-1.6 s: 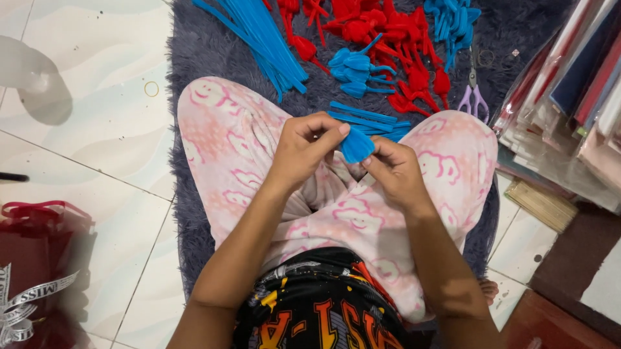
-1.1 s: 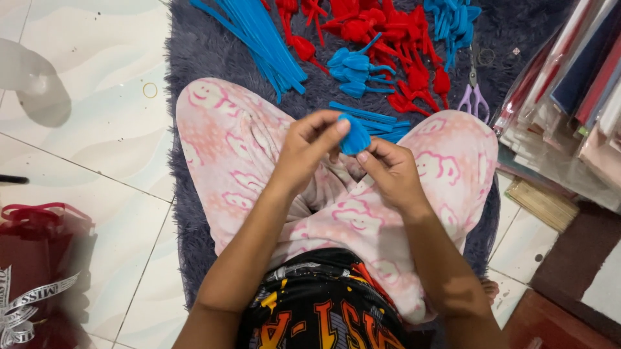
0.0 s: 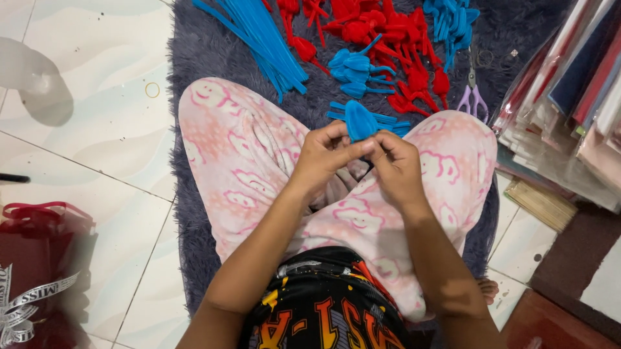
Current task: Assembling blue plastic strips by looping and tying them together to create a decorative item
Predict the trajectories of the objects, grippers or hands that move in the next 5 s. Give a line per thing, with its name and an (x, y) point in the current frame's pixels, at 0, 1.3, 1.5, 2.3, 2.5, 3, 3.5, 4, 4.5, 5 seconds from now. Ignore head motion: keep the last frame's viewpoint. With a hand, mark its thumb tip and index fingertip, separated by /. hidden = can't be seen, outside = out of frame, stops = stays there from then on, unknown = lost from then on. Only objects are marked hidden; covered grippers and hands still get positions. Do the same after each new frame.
blue pipe-cleaner petal: (360, 122) (355, 130) (364, 94) (368, 77) stops
long blue pipe cleaner: hidden hidden hidden hidden hidden hidden hidden (274, 42) (303, 40) (311, 74)
left hand: (374, 149)/(365, 140) (301, 90)/(308, 87) (309, 70)/(314, 65) (317, 84)/(320, 82) (281, 65)/(282, 60) (271, 59)/(264, 66) (270, 61)/(264, 62) (274, 58)/(271, 43) (271, 47)/(265, 40) (279, 50)/(267, 7)
right hand: (367, 141)/(364, 158) (369, 148)/(365, 152) (379, 108)/(383, 118) (394, 73)/(409, 65) (403, 79)/(408, 74) (320, 82)/(320, 76) (287, 87)/(286, 84) (294, 95)/(291, 93) (338, 98)/(333, 96) (371, 106)/(364, 103)

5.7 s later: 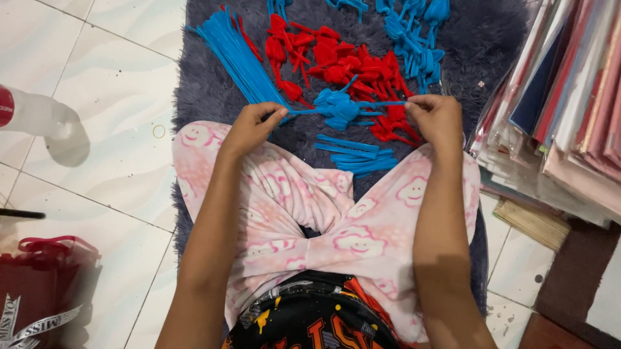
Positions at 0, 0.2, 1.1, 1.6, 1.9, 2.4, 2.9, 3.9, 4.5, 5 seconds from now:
long blue pipe cleaner: (347, 107) (350, 84) (316, 69) (305, 75) (298, 109) (298, 135) (296, 134) (328, 135) (327, 146) (323, 138)
left hand: (282, 114)/(288, 113) (292, 119)/(297, 113) (314, 120)/(312, 117) (314, 124)/(315, 112) (297, 126)/(312, 107) (274, 110)/(285, 102) (269, 104)/(278, 100) (331, 137)/(337, 137) (327, 135)/(329, 130) (324, 125)/(327, 122)
right hand: (406, 110)/(407, 103) (403, 100)/(404, 98) (326, 133)/(325, 135) (323, 138)/(324, 146) (321, 156)/(323, 162) (324, 169)/(327, 174) (321, 168)/(322, 171) (340, 135)/(341, 125) (330, 148)/(329, 137) (326, 151)/(329, 148)

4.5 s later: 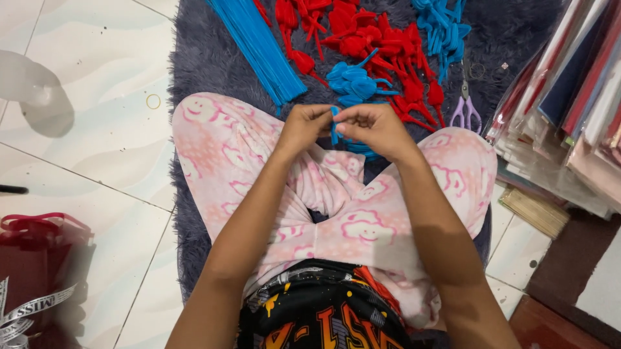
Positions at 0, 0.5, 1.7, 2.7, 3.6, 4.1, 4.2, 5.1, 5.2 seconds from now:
long blue pipe cleaner: (335, 126) (331, 117) (332, 115) (332, 109) (328, 104) (321, 118) (323, 118) (312, 131) (306, 129)
left hand: (334, 114)/(336, 108) (333, 103)/(336, 99) (330, 100)/(335, 99) (323, 90)/(339, 83) (330, 104)/(324, 81) (321, 97)/(330, 88) (321, 96)/(331, 88) (321, 114)/(328, 108) (315, 110)/(323, 103)
right hand: (339, 130)/(338, 118) (333, 132)/(336, 129) (334, 128)/(341, 113) (338, 118)/(334, 106) (341, 106)/(341, 97) (344, 110)/(341, 102) (342, 113)/(340, 103) (368, 133)/(371, 129) (373, 130)/(376, 128)

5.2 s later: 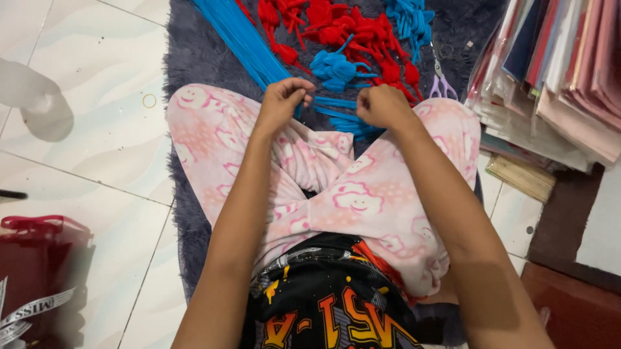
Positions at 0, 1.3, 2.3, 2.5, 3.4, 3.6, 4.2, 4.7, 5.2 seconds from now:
long blue pipe cleaner: (298, 110) (314, 117) hidden hidden (317, 98) (319, 104) stops
short blue pipe cleaner: hidden (357, 77) (345, 81) (346, 80) (336, 46) (335, 51) (337, 59) (333, 77) (329, 91)
short blue pipe cleaner: hidden (332, 91) (341, 77) stops
left hand: (305, 91)/(312, 84) (330, 100)/(329, 101) (314, 93)/(316, 91) (316, 89)/(318, 87) (329, 73)/(328, 70) (332, 79)/(331, 76) (339, 83)/(334, 80) (334, 99)/(338, 82) (323, 86)/(330, 78)
right hand: (362, 109)/(365, 108) (365, 91)/(364, 87) (376, 81)/(374, 76) (374, 84)/(372, 77) (348, 75)/(348, 75) (341, 86)/(341, 84) (342, 92)/(339, 93) (342, 103)/(346, 110) (340, 112)/(341, 115)

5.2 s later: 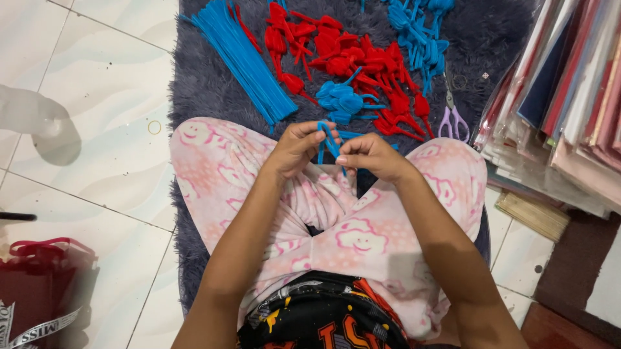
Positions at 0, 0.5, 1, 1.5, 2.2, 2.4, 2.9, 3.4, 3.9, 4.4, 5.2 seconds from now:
long blue pipe cleaner: (320, 154) (317, 150) (321, 153) (336, 149) (335, 151) (329, 149) (327, 159) (255, 90) (231, 97) (251, 113) (244, 105)
short blue pipe cleaner: (330, 139) (327, 139) (337, 134) (340, 132) (342, 140) (335, 139) (333, 150) (257, 86) (232, 95) (253, 111) (245, 103)
long blue pipe cleaner: hidden hidden hidden hidden hidden hidden hidden hidden hidden (245, 70) (309, 59)
left hand: (324, 134)/(331, 124) (318, 123)/(322, 121) (337, 131)/(337, 121) (335, 138)/(337, 123) (340, 142)/(349, 119) (332, 130)/(342, 115) (335, 139)/(346, 130) (253, 69)/(258, 59) (227, 79)/(235, 71) (246, 83)/(250, 87) (236, 82)/(238, 82)
right hand: (341, 162)/(341, 164) (339, 161)/(340, 162) (342, 147)/(341, 144) (352, 142)/(352, 143) (345, 144)/(346, 147) (348, 144)/(348, 146) (344, 146)/(346, 146) (321, 140)/(319, 137) (268, 120)/(271, 118) (265, 107)/(265, 110) (343, 104)/(342, 103)

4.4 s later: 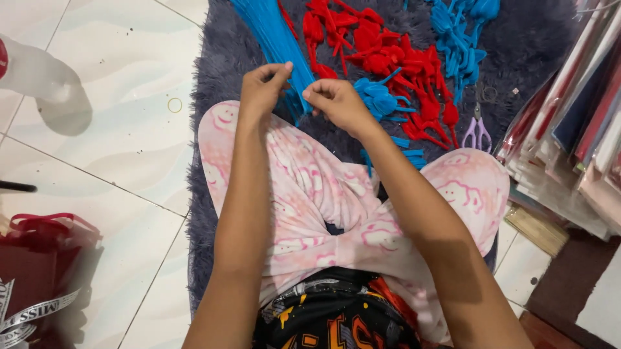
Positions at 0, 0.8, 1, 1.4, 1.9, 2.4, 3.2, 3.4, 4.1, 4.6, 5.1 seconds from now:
long blue pipe cleaner: (288, 100) (284, 91) (268, 47) (339, 109) (328, 98) (357, 133) (358, 146) (358, 148) (355, 151) (376, 140) (345, 131)
short blue pipe cleaner: (290, 98) (286, 89) (273, 47) (343, 110) (332, 100) (359, 131) (361, 144) (360, 146) (357, 149) (379, 138) (347, 129)
long blue pipe cleaner: (291, 53) (366, 51) (359, 79) (420, 153) (423, 118) (411, 43) (402, 66) (401, 68) (399, 74) (375, 106) (362, 133)
left hand: (289, 67)/(290, 71) (281, 65)/(282, 66) (288, 69)/(293, 52) (344, 136)/(347, 127) (331, 123)/(334, 114) (378, 114)/(374, 111) (380, 127)/(375, 122) (380, 130)/(375, 125) (382, 134)/(378, 129) (377, 149)/(390, 123) (348, 108)/(355, 97)
right hand: (307, 96)/(305, 99) (393, 103)/(392, 103) (427, 137)/(424, 136) (498, 187)/(496, 175) (507, 137)/(513, 127) (404, 123)/(400, 123) (384, 135)/(382, 138) (383, 136)/(381, 140) (383, 140)/(382, 147) (386, 165)/(389, 176) (383, 174)/(389, 183)

